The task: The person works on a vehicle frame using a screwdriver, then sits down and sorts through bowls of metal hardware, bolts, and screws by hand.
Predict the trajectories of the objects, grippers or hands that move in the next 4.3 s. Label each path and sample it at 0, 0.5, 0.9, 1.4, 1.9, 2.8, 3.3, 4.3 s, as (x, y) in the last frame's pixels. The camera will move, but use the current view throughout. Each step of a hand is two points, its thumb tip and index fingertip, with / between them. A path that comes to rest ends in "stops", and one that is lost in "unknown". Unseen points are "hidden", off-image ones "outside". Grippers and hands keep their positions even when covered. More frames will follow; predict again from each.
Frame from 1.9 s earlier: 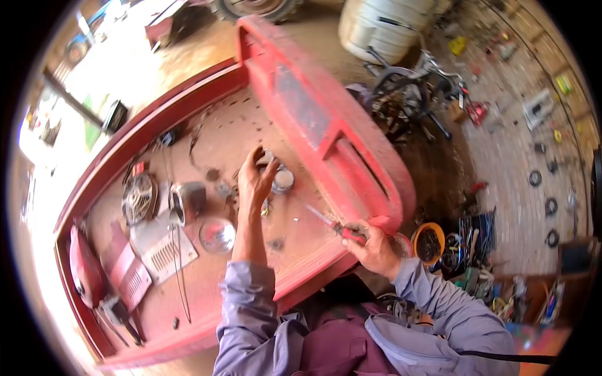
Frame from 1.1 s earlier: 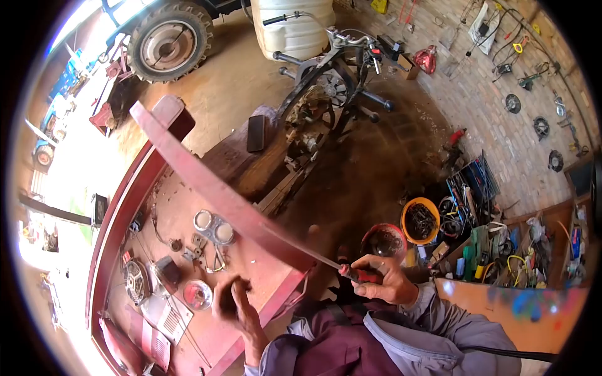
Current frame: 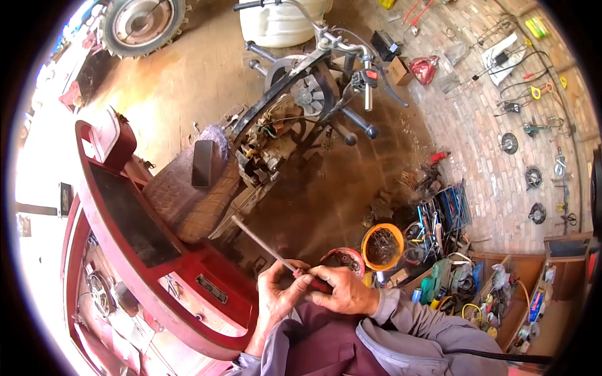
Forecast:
long screwdriver with red and black handle: (287, 264) (256, 232) (312, 182) (327, 167) (316, 150) (283, 128) (289, 123) (293, 128)
left hand: (312, 278)/(302, 267) (264, 232)/(267, 233) (322, 184)/(324, 187) (337, 168)/(341, 172) (326, 151)/(328, 156) (289, 130)/(292, 137) (294, 128)/(298, 134) (299, 132)/(301, 138)
right hand: (309, 294)/(307, 271) (371, 110)/(370, 115) (361, 95)/(367, 104) (388, 84)/(394, 89) (393, 81)/(401, 87) (392, 92)/(395, 95) (391, 90)/(393, 90) (389, 90)/(394, 96)

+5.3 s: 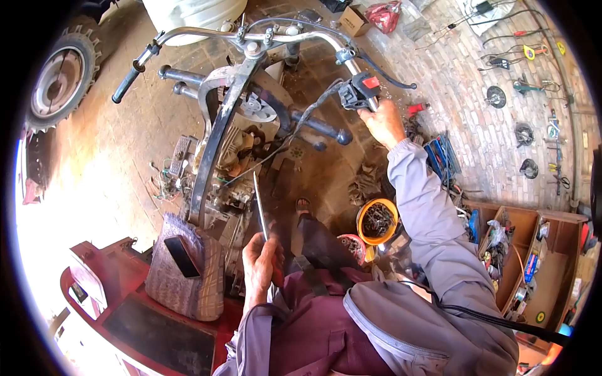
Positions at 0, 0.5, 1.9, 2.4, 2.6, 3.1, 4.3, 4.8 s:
long screwdriver with red and black handle: (264, 230) (262, 232) (210, 202) (198, 188) (197, 166) (205, 147) (207, 144) (214, 125)
left hand: (272, 237)/(277, 241) (271, 239)/(274, 239) (224, 224)/(214, 212) (208, 202)/(203, 195) (206, 183)/(201, 176) (208, 163)/(205, 157) (210, 162)/(203, 158) (215, 142)/(212, 139)

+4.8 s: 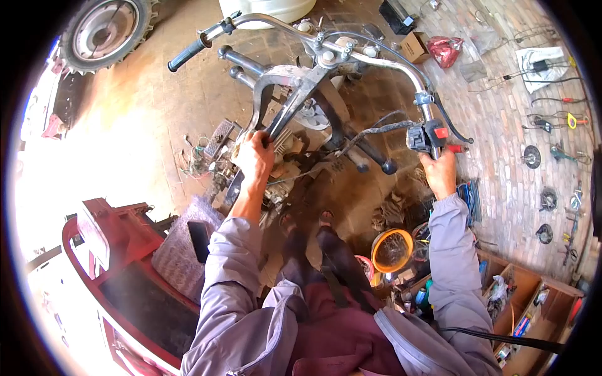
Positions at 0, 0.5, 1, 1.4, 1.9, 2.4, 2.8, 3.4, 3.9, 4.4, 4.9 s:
long screwdriver with red and black handle: (273, 124) (296, 97) (294, 108) (294, 108) (294, 108) hidden hidden hidden hidden hidden hidden
chrome motorcycle handlebar: (329, 49) (330, 47) (331, 48) (351, 51) (351, 51) (351, 51) (351, 51) (351, 51) hidden hidden hidden
left hand: (269, 141)/(266, 137) (288, 115)/(285, 107) (290, 118)/(273, 102) (309, 203)/(300, 190) (346, 243)/(344, 231) (390, 266)/(393, 258) (392, 266)/(394, 260) (395, 280)/(396, 275) (392, 280)/(393, 278) (388, 261)/(388, 260) (380, 262)/(380, 262)
right hand: (421, 152)/(424, 146) (422, 151)/(426, 145) (420, 151)/(425, 146) (416, 153)/(422, 145) (408, 234)/(415, 228) (397, 283)/(397, 283) (380, 291)/(378, 292) (384, 303)/(378, 303) (375, 305)/(368, 305) (366, 288)/(361, 288) (349, 291)/(346, 293)

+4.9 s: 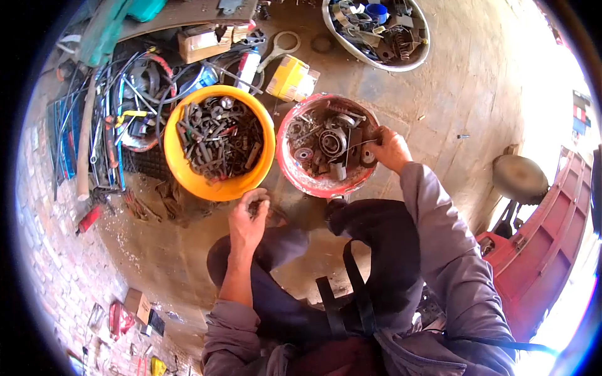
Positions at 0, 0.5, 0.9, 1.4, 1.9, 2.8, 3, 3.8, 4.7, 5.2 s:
long thin silver bolt: hidden hidden hidden hidden hidden hidden hidden hidden (400, 49) (388, 74)
left hand: (265, 203)/(262, 191) (258, 167)/(257, 153) (248, 173)/(244, 163) (256, 176)/(253, 165) (270, 170)/(267, 160) (273, 182)/(272, 170) (271, 187)/(268, 173) (268, 189)/(264, 175) (313, 185)/(317, 170) (324, 185)/(330, 172)
right hand: (367, 143)/(374, 134) (388, 93)/(394, 90) (390, 54)/(396, 52) (390, 58)/(396, 53) (397, 40)/(405, 38) (388, 58)/(384, 55) (390, 60)/(385, 55) (394, 60)/(390, 55) (400, 57)/(399, 53) (392, 86)/(390, 78)

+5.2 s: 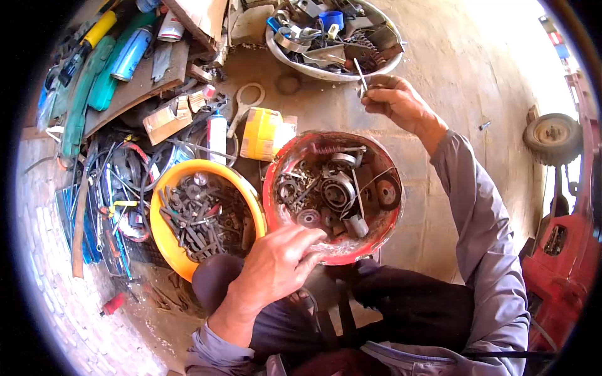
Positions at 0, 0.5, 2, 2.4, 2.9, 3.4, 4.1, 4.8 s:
long thin silver bolt: (361, 77) (326, 130) (269, 197) (277, 206) (282, 208) hidden hidden hidden
silver metal basin of scrap parts: (334, 37) (334, 37) (334, 37) (334, 37) (334, 37) (334, 37) (324, 44) (283, 142)
left hand: (320, 254)/(322, 233) (286, 199)/(278, 178) (255, 190)/(257, 187) (267, 198)/(267, 199) (268, 200)/(270, 216) (270, 203)/(271, 199) (277, 203)/(277, 198) (266, 204)/(266, 198)
right hand: (372, 89)/(366, 82) (337, 148)/(334, 147) (288, 212)/(291, 201) (291, 225)/(289, 221) (298, 212)/(299, 209) (343, 77)/(346, 67) (332, 93)/(333, 90) (359, 116)/(351, 99)

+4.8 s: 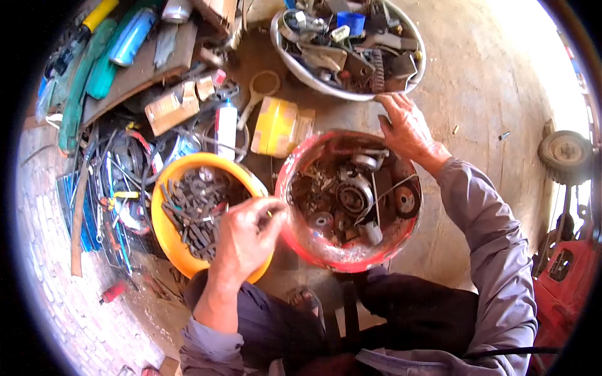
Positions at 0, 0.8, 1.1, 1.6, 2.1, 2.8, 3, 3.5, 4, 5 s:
large steel ball bearing: (354, 196) (354, 196) (354, 196) (354, 196) (354, 196) (356, 199) (370, 168) (386, 171) (380, 178) hidden
small worn pinkish grinding disc: (321, 222) (321, 222) (321, 222) (321, 222) (321, 222) (321, 222) (321, 222) (321, 222) (321, 222) (331, 177)
left hand: (280, 213)/(280, 206) (268, 220)/(267, 210) (262, 220)/(261, 211) stops
right hand: (386, 118)/(379, 98) (325, 200)/(321, 195) (336, 180)/(333, 168) (357, 172)/(367, 163) (358, 197)/(366, 182) (361, 200)/(362, 185) (375, 173)/(378, 158) (394, 165)/(397, 153) (377, 164)/(374, 148) (339, 172)/(339, 156)

